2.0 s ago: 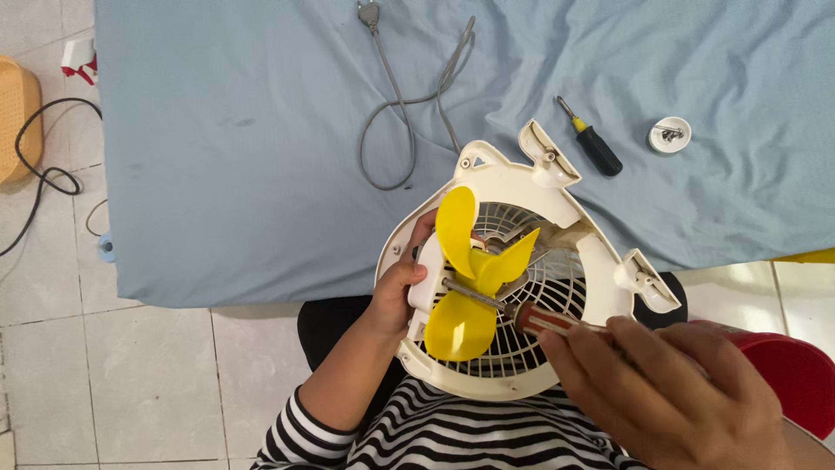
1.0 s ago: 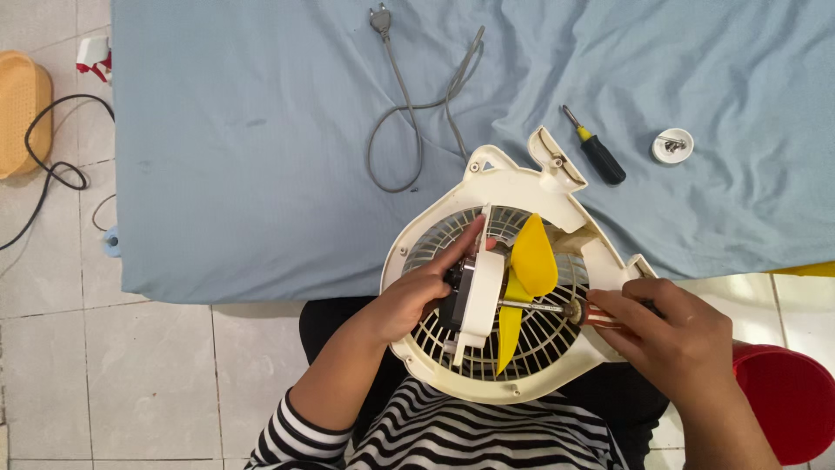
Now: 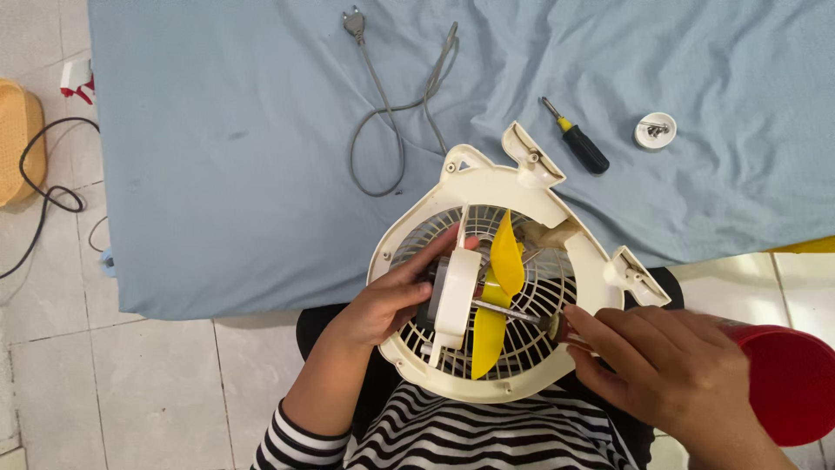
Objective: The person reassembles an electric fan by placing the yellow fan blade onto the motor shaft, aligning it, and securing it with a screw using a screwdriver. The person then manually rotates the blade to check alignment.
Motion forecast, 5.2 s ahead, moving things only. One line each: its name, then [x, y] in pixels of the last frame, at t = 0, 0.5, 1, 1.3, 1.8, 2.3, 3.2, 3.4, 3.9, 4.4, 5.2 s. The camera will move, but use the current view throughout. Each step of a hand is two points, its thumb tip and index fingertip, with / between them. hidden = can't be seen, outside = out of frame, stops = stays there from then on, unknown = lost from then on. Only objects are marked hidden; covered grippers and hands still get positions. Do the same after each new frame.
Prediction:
screwdriver with stars-and-stripes handle: [564, 328] [568, 321] [570, 318] [567, 323] [565, 328] [565, 323] [564, 330] [561, 323] [564, 311] [562, 315] [556, 311]
right hand: [579, 338]/[576, 309] [573, 329]/[574, 296] [568, 328]/[572, 292] [567, 336]/[566, 299] [570, 346]/[568, 304] [564, 335]/[567, 297] [559, 347]/[559, 302] [561, 337]/[557, 300] [566, 326]/[565, 295] [554, 334]/[555, 294] [560, 324]/[546, 290]

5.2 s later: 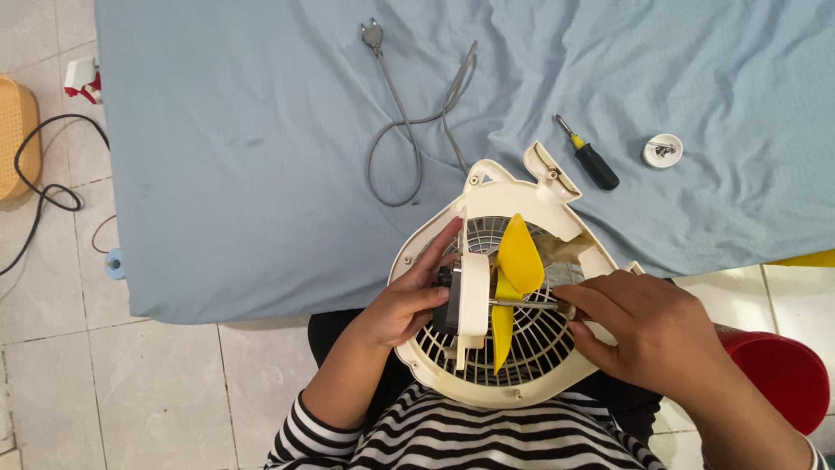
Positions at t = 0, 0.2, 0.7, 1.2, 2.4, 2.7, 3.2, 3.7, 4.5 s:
yellow fan blade with motor assembly: [492, 292] [490, 290] [493, 291] [500, 287] [499, 274] [495, 274] [497, 273] [498, 275] [504, 272]
screwdriver with stars-and-stripes handle: [573, 309] [564, 312] [567, 313] [569, 312] [575, 318] [582, 315] [610, 312] [632, 268] [661, 210]
left hand: [451, 296]/[461, 223] [451, 293]/[458, 221] [454, 296]/[462, 223] [458, 297]/[462, 221] [460, 283]/[462, 200] [457, 283]/[459, 202] [460, 285]/[459, 204] [467, 288]/[463, 208] [484, 292]/[449, 217]
right hand: [576, 322]/[563, 290] [562, 328]/[560, 299] [568, 329]/[558, 292] [562, 332]/[562, 300] [531, 314]/[528, 291] [530, 313]/[531, 287] [544, 309]/[534, 291] [678, 265]/[681, 261] [655, 202]/[667, 182]

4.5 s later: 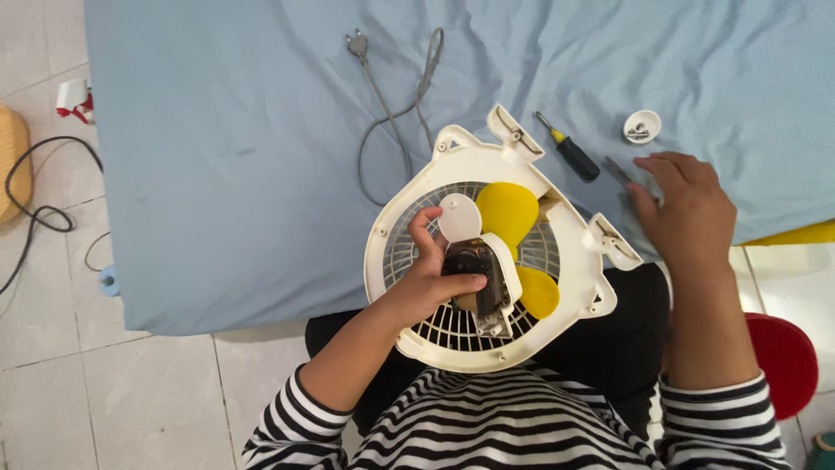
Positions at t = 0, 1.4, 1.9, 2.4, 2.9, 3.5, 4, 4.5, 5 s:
cream plastic fan housing with grille: [480, 258] [480, 258] [480, 258] [480, 258] [493, 225] [571, 179] [498, 210] [522, 202] [504, 183]
yellow fan blade with motor assembly: [496, 258] [484, 238] [477, 237] [498, 228] [529, 209] [643, 134] [566, 121] [590, 118] [566, 145]
screwdriver with stars-and-stripes handle: [637, 196] [642, 214] stops
left hand: [478, 278]/[442, 211] [446, 248]/[437, 206] [437, 272]/[432, 218] [360, 265]/[330, 228] [403, 338]/[414, 260] [494, 305]/[478, 256] [426, 207]/[415, 193] [496, 231]/[490, 214] [472, 213]/[466, 202]
right hand: [630, 188]/[639, 169] [504, 294]/[504, 245] [495, 280]/[478, 242] [518, 266]/[509, 254] [542, 255]/[545, 244] [636, 207]/[652, 187] [585, 183]/[594, 158] [598, 179]/[613, 149] [571, 197]/[574, 167]

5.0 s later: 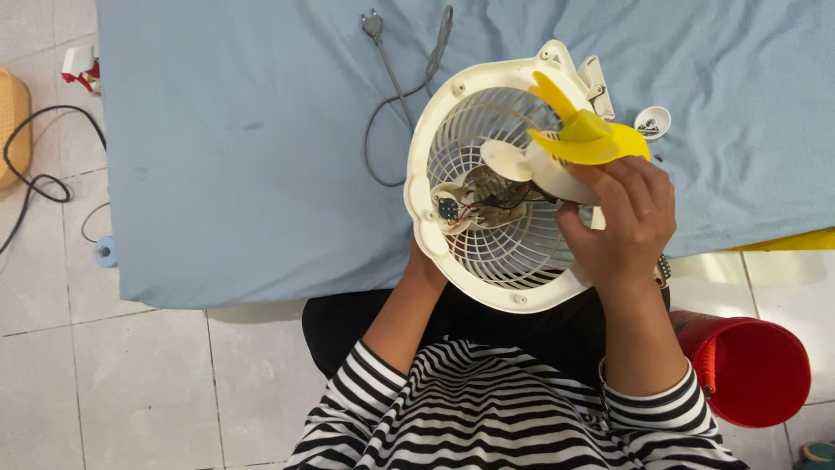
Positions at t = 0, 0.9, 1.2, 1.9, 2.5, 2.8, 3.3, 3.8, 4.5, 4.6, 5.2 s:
cream plastic fan housing with grille: [509, 187] [482, 195] [481, 201] [473, 184] [473, 184] [473, 184] [473, 184] [461, 200] [433, 240] stops
yellow fan blade with motor assembly: [574, 150] [509, 168] [481, 197] hidden hidden [524, 180] [475, 186] [467, 180] [475, 178] [476, 174] [459, 189]
left hand: [475, 216]/[469, 206] [385, 221]/[382, 220] [377, 160]/[376, 149] [649, 101]/[654, 107] [658, 145]/[651, 147] [665, 105]/[665, 109] [547, 106]/[564, 61] [354, 217]/[363, 199] [379, 277]/[363, 258] [376, 275]/[346, 255] [442, 229]/[444, 200]
right hand: [576, 201]/[582, 170] [523, 216]/[514, 199] [507, 238]/[483, 214] [506, 226]/[487, 199] [510, 229]/[488, 201] [506, 233]/[483, 213] [502, 232]/[474, 206] [503, 212]/[478, 197] [503, 213]/[485, 195] [506, 217]/[495, 185] [482, 235]/[471, 190]

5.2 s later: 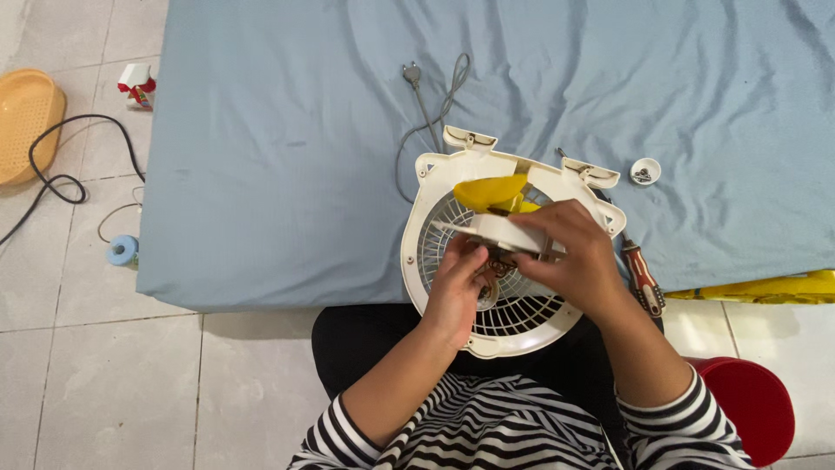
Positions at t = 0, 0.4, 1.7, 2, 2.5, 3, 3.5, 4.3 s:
yellow fan blade with motor assembly: [501, 217] [491, 232] [477, 257] [468, 257] [474, 261] [481, 259] stops
screwdriver with stars-and-stripes handle: [633, 257] [633, 257] [633, 257] [633, 257] [624, 317] [643, 312] [664, 331] [542, 279]
left hand: [482, 251]/[479, 227] [487, 256]/[483, 232] [469, 275]/[475, 271] [470, 279]/[469, 267] [469, 277]/[467, 268] [479, 276]/[479, 269] [479, 278]/[479, 272] [474, 280]/[473, 276]
right hand: [520, 259]/[517, 217] [506, 272]/[505, 237] [511, 302]/[518, 308] [639, 264]/[666, 249] [616, 327]/[617, 291] [643, 334]/[633, 288] [676, 366]/[707, 336] [556, 312]/[607, 261]

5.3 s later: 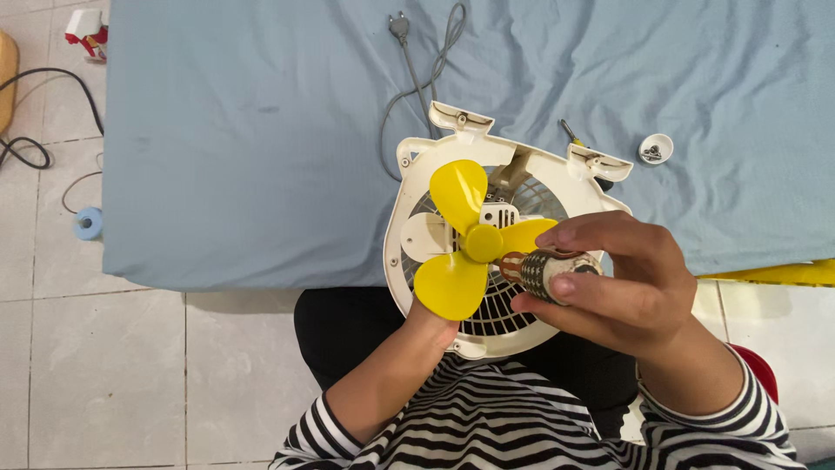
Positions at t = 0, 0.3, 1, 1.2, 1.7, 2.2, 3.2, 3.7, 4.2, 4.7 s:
yellow fan blade with motor assembly: [481, 243] [472, 238] [474, 241] [474, 243] [473, 240] [470, 232] [465, 229] stops
screwdriver with stars-and-stripes handle: [524, 269] [519, 262] [523, 268] [523, 271] [523, 263] [529, 243] [531, 241] [520, 249] [525, 241] [524, 237]
right hand: [514, 304]/[557, 278] [531, 295]/[572, 259] [527, 296]/[584, 267] [526, 309]/[598, 267] [513, 287]/[575, 269] [545, 259]/[589, 216] [536, 263]/[591, 194] [540, 255]/[580, 201] [544, 253]/[586, 199] [514, 240]/[571, 190]

